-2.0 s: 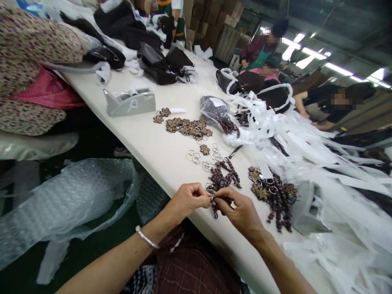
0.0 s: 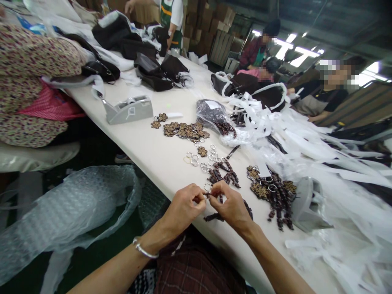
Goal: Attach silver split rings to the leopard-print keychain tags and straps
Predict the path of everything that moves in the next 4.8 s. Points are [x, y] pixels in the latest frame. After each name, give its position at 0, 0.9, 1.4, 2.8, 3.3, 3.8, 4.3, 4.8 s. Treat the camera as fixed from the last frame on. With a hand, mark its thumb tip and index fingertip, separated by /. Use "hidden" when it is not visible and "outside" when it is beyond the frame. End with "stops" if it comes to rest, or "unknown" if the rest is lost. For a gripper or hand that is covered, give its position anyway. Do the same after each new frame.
leopard-print flower tag: hidden hidden hidden hidden hidden [214, 172] [216, 185] [224, 202]
left hand: [202, 200]/[204, 206] [198, 185]/[200, 184] [165, 139]/[161, 128] [211, 137]/[208, 130] unknown
right hand: [213, 197]/[212, 196] [265, 189]/[261, 184] [219, 181]/[222, 169] [220, 182]/[221, 171] [220, 181]/[221, 171] [223, 181]/[222, 173] [216, 187]/[215, 181] [223, 196]/[220, 191]

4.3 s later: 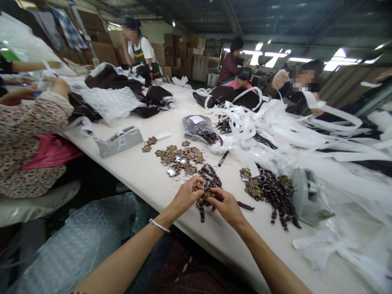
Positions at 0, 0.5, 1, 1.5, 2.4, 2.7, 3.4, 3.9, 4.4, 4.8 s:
silver split ring: [200, 203] [201, 205] [199, 208] [202, 215] [206, 213] [202, 218] [200, 225] [193, 215] [199, 217] [200, 217]
leopard-print flower tag: [207, 195] [215, 211] [221, 224] [216, 230] [214, 235] [213, 237] [211, 231] [210, 227] [210, 237] [210, 237]
left hand: [203, 191]/[204, 184] [198, 210]/[201, 208] [199, 203]/[198, 207] [203, 206]/[201, 213] [206, 217]/[207, 217] [202, 217]/[203, 220] [201, 228]/[201, 226] [197, 220]/[196, 223] [198, 221]/[202, 225] [198, 223]/[203, 226]
right hand: [207, 198]/[206, 192] [212, 206]/[211, 201] [213, 211]/[213, 209] [205, 213]/[208, 218] [203, 217]/[205, 222] [203, 220]/[203, 222] unknown

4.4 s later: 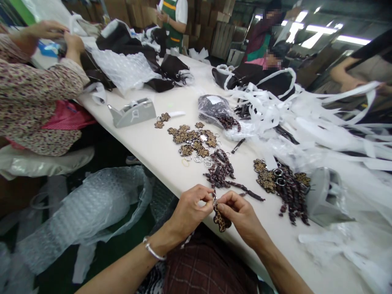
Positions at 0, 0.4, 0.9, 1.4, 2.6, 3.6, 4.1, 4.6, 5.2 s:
leopard-print flower tag: [222, 219] [222, 218] [221, 218] [218, 214] [219, 215] [217, 210] [218, 213] [209, 202] hidden
dark leopard-print strap: [247, 191] [247, 191] [247, 191] [247, 191] [247, 191] [247, 191] [247, 191] [230, 183] [230, 223]
left hand: [211, 202]/[216, 206] [210, 204]/[215, 208] [208, 204]/[213, 208] [205, 203]/[210, 206] [206, 203]/[208, 208] [203, 203]/[207, 206] [208, 206]/[209, 211] [210, 199]/[208, 204] [211, 200]/[216, 203]
right hand: [218, 204]/[220, 206] [216, 203]/[220, 206] [218, 206]/[218, 208] [215, 207]/[213, 211] [216, 205]/[214, 208] [213, 205]/[207, 205] [216, 204]/[211, 205] [230, 181]/[226, 182] [220, 200]/[215, 200]

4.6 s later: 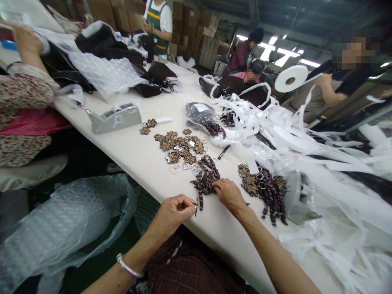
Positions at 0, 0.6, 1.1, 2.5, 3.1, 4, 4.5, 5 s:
dark leopard-print strap: [217, 189] [216, 231] [212, 218] hidden hidden hidden hidden hidden
silver split ring: hidden hidden hidden hidden hidden [191, 167] [197, 187] [200, 196]
left hand: [196, 208]/[195, 213] [198, 208]/[202, 211] [197, 210]/[201, 215] [162, 169]/[165, 162] [178, 164]/[179, 158] [188, 169]/[189, 173] [196, 186]/[195, 191] [199, 194]/[200, 196]
right hand: [216, 187]/[213, 189] [206, 208]/[201, 208] [207, 211]/[200, 214] [258, 191]/[256, 185] [211, 195]/[209, 189] [216, 194]/[215, 193] [206, 190]/[204, 187] [205, 195]/[201, 199]

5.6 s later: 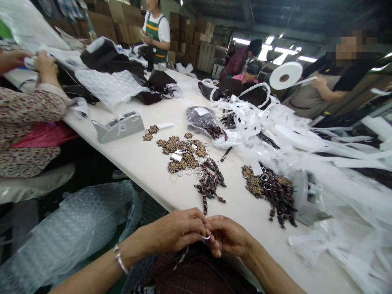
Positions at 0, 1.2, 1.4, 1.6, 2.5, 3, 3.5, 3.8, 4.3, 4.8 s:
silver split ring: [206, 234] [191, 203] [191, 203] [193, 206] [197, 202] [199, 203] [199, 204] [197, 205] [187, 204] [178, 200]
dark leopard-print strap: hidden [207, 179] [221, 186] [229, 198] [231, 179] [215, 214] [210, 211] [210, 216] [203, 216] [192, 215]
left hand: [202, 239]/[212, 241] [191, 205]/[191, 207] [193, 205]/[192, 207] [195, 206]/[193, 208] [197, 204]/[198, 205] [200, 204]/[201, 206] [196, 206]/[201, 209] [196, 208]/[201, 209] [186, 208]/[187, 210] [177, 204]/[179, 206]
right hand: [206, 228]/[205, 233] [208, 176]/[207, 177] [233, 178]/[233, 177] [241, 193]/[243, 191] [235, 166]/[232, 163] [206, 207]/[201, 205] [204, 206]/[200, 208] [203, 209]/[200, 212] [195, 191]/[195, 193] [172, 170]/[167, 171]

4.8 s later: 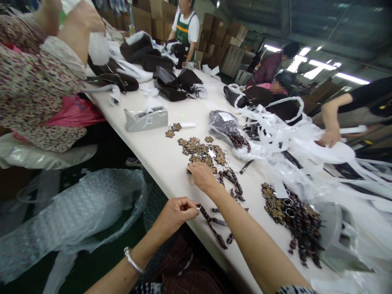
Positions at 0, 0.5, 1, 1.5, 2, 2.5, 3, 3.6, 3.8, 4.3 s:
silver split ring: [198, 207] [199, 205] [217, 213] [226, 218] [238, 227] [244, 236] [248, 240] [241, 241] [237, 240] [243, 241]
dark leopard-print strap: [212, 227] [211, 226] [224, 241] [230, 246] [235, 252] [233, 262] hidden hidden hidden hidden
leopard-print flower tag: [192, 170] [207, 170] [234, 229] [257, 230] [256, 239] [263, 256] [267, 277] [254, 257] [250, 251] [252, 256]
left hand: [197, 211]/[198, 214] [199, 209]/[199, 212] [217, 219]/[216, 221] [225, 224]/[225, 228] [233, 230]/[237, 238] [241, 239]/[245, 247] [243, 243]/[249, 252] [237, 241]/[242, 247] [234, 240]/[238, 247] [239, 248]/[243, 254]
right hand: [192, 172]/[187, 172] [209, 166]/[204, 162] [233, 215]/[229, 210] [258, 224]/[256, 221] [256, 238]/[250, 231] [256, 244]/[253, 239] [261, 259]/[257, 253] [249, 250]/[242, 249] [247, 248]/[235, 244] [248, 246]/[245, 236]

